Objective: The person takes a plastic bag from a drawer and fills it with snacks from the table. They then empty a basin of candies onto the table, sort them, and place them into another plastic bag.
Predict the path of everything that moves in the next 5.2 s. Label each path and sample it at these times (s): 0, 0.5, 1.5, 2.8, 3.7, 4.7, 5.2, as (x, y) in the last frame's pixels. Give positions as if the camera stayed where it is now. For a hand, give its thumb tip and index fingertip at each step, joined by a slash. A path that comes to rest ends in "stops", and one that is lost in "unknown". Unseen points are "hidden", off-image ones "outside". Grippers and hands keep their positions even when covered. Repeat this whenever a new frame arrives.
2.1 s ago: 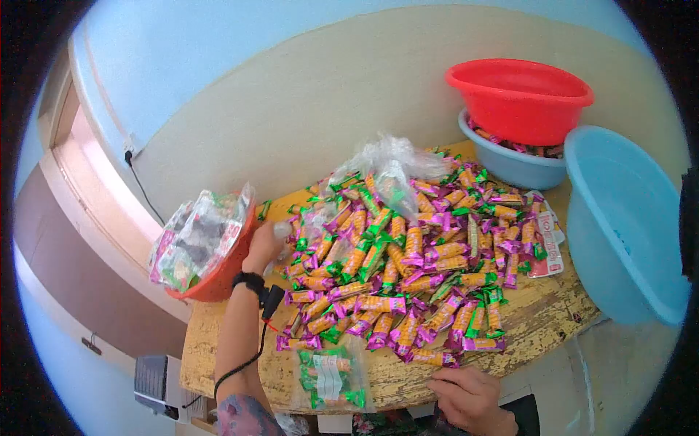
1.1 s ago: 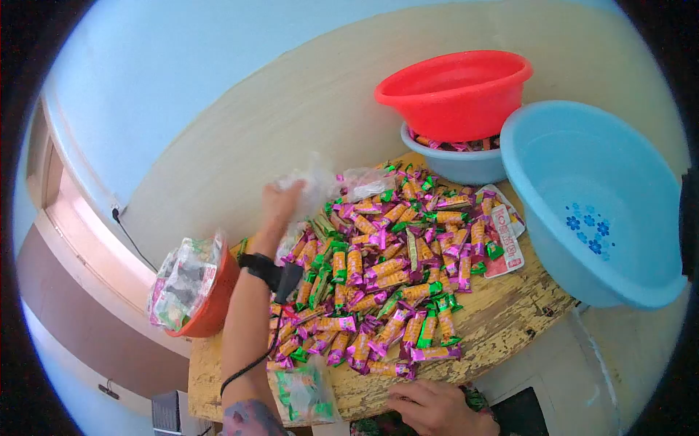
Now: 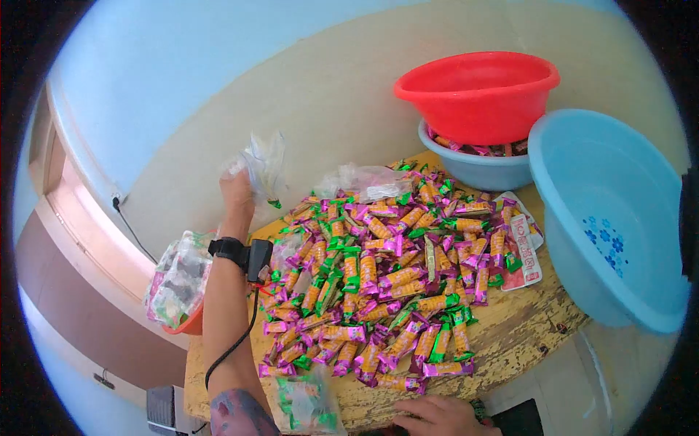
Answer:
crumpled clear plastic bags: (262, 169) (330, 182) (290, 183) (191, 295) (234, 236) outside outside
left hand: (248, 164)/(248, 157) (327, 168)/(300, 149) (296, 163)/(307, 160) (202, 278)/(205, 264) (224, 235)/(236, 230) outside outside/(228, 430)
right hand: (410, 426)/(400, 416) (409, 425)/(401, 414) (407, 430)/(400, 420) (408, 430)/(398, 422) (405, 425)/(395, 420) (398, 425)/(392, 421) (396, 422)/(389, 418)

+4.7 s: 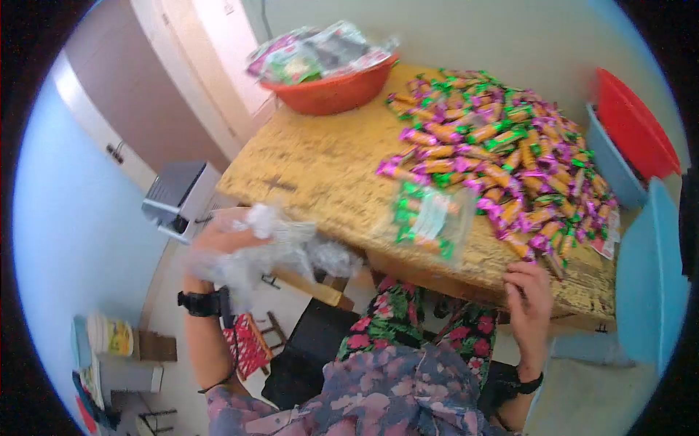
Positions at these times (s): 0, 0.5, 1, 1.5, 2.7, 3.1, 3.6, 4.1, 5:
crumpled clear plastic bags: (249, 253) (276, 241) (297, 247) (281, 237) (284, 238) (289, 246) stops
green-wrapped corn snack: (567, 247) (567, 247) (567, 247) (567, 247) (567, 247) (567, 247) (567, 247) (570, 245) (459, 255)
left hand: (263, 248)/(265, 234) (293, 241)/(280, 221) (296, 264)/(307, 237) (322, 261)/(325, 243) (321, 264)/(318, 261) (316, 268)/(317, 242) (444, 255)/(449, 236) (460, 244)/(457, 220) (444, 252)/(444, 241)
right hand: (509, 287)/(510, 280) (509, 283)/(509, 275) (510, 284)/(509, 275) (512, 285)/(511, 277) (512, 282)/(513, 274) (514, 285)/(516, 276) (574, 280)/(580, 270) (569, 253)/(579, 253) (466, 271)/(472, 253)

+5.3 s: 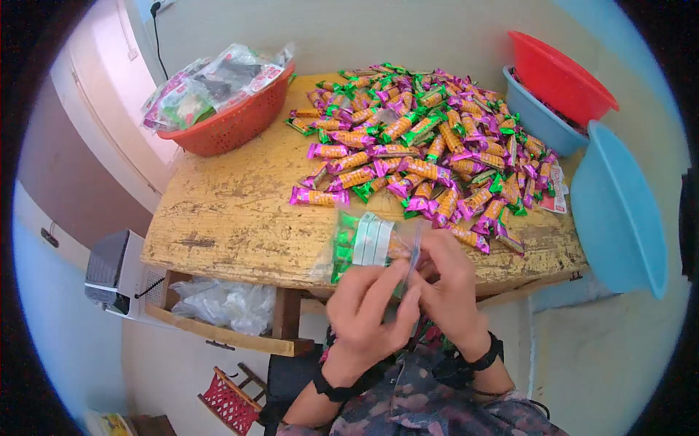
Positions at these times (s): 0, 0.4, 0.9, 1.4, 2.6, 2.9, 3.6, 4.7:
clear zip bag of green-wrapped snacks: (371, 246) (365, 242) (374, 235) (373, 234) (375, 238) (366, 235) (377, 230) (380, 228)
green-wrapped corn snack: (518, 186) (518, 186) (518, 186) (508, 192) (394, 248) (365, 242) hidden hidden
green-wrapped corn snack: (484, 178) (484, 178) (484, 178) (484, 178) (484, 178) (484, 178) (484, 178) (436, 231)
left hand: (401, 286)/(402, 267) (360, 267)/(312, 219) (367, 260)/(361, 219) (365, 264)/(352, 223) (359, 265)/(337, 219) (356, 264)/(326, 215) (371, 265)/(362, 227) (364, 275)/(355, 235)
right hand: (406, 269)/(410, 247) (398, 253)/(403, 220) (423, 257)/(416, 207) (523, 206)/(525, 191) (420, 259)/(415, 241) (402, 252)/(395, 224) (508, 187)/(505, 175) (468, 251)/(466, 226)

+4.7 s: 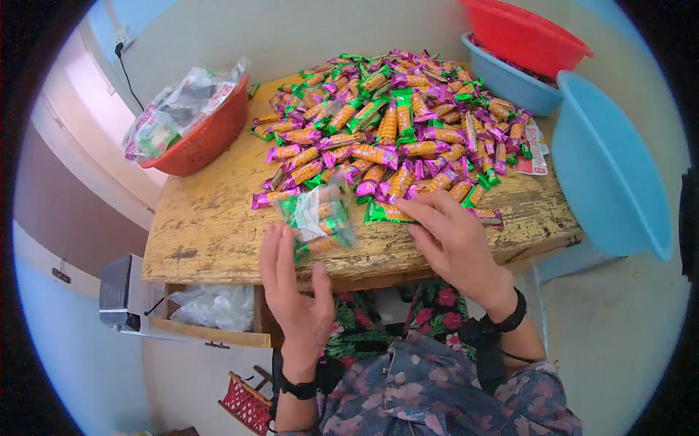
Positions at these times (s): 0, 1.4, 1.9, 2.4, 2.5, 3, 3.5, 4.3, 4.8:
clear zip bag of green-wrapped snacks: (318, 218) (313, 228) (316, 227) (311, 227) (313, 224) (307, 237) (307, 222) (333, 225) (334, 218)
green-wrapped corn snack: (391, 213) (352, 245) (331, 248) hidden hidden hidden hidden hidden hidden
left hand: (312, 264)/(290, 228) (351, 255)/(346, 256) (290, 268)/(254, 244) (329, 271)/(297, 232) (346, 273)/(317, 231) (332, 250)/(296, 216) (329, 258)/(297, 214) (292, 222)/(296, 201) (284, 208)/(293, 187)
right hand: (417, 229)/(407, 203) (374, 256)/(363, 239) (370, 251)/(363, 231) (352, 255)/(356, 236) (347, 252)/(355, 235) (299, 217)/(301, 191) (350, 252)/(347, 169) (364, 191)/(357, 187) (366, 183)/(356, 176)

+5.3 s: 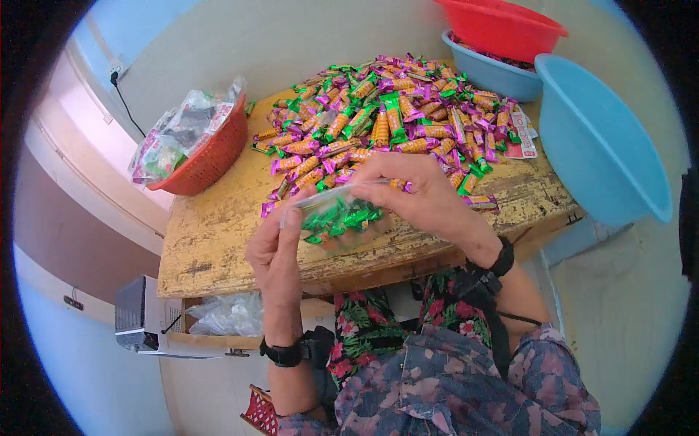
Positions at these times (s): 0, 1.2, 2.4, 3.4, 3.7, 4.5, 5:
clear zip bag of green-wrapped snacks: (341, 216) (356, 221) (357, 228) (449, 124) (538, 95) (459, 270) (351, 296)
large blue basin with flower print: (600, 142) (600, 142) (597, 133) (608, 148) (608, 148) (606, 146) (542, 113)
left hand: (294, 208)/(302, 190) (343, 243)/(332, 211) (353, 256)/(338, 219) (435, 156)/(411, 103) (532, 115)/(513, 75) (444, 305)/(428, 250) (348, 330)/(325, 285)
right hand: (359, 192)/(357, 189) (369, 195)/(372, 179) (598, 168)/(603, 121) (505, 295)/(501, 275) (575, 272)/(584, 254) (641, 256)/(653, 246) (618, 256)/(641, 237)

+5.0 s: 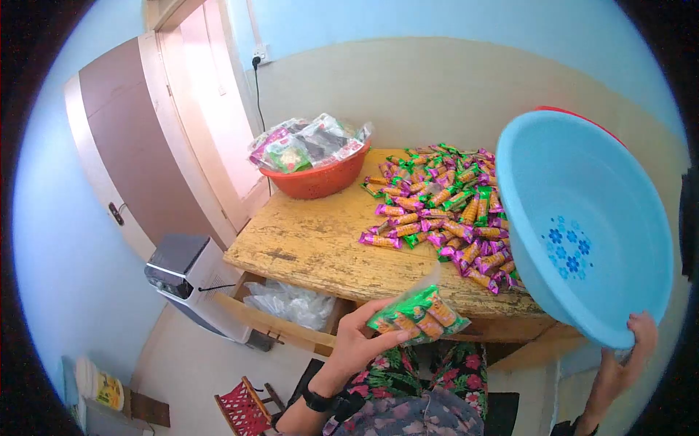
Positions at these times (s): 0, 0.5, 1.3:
clear zip bag of green-wrapped snacks: (421, 313) (373, 329) (387, 292)
large blue basin with flower print: (584, 227) (478, 169) (489, 165)
left hand: (410, 335)/(403, 301) (364, 352)/(358, 320) (378, 315)/(360, 271)
right hand: (614, 342)/(633, 324) (562, 247)/(574, 223) (537, 227)/(546, 194)

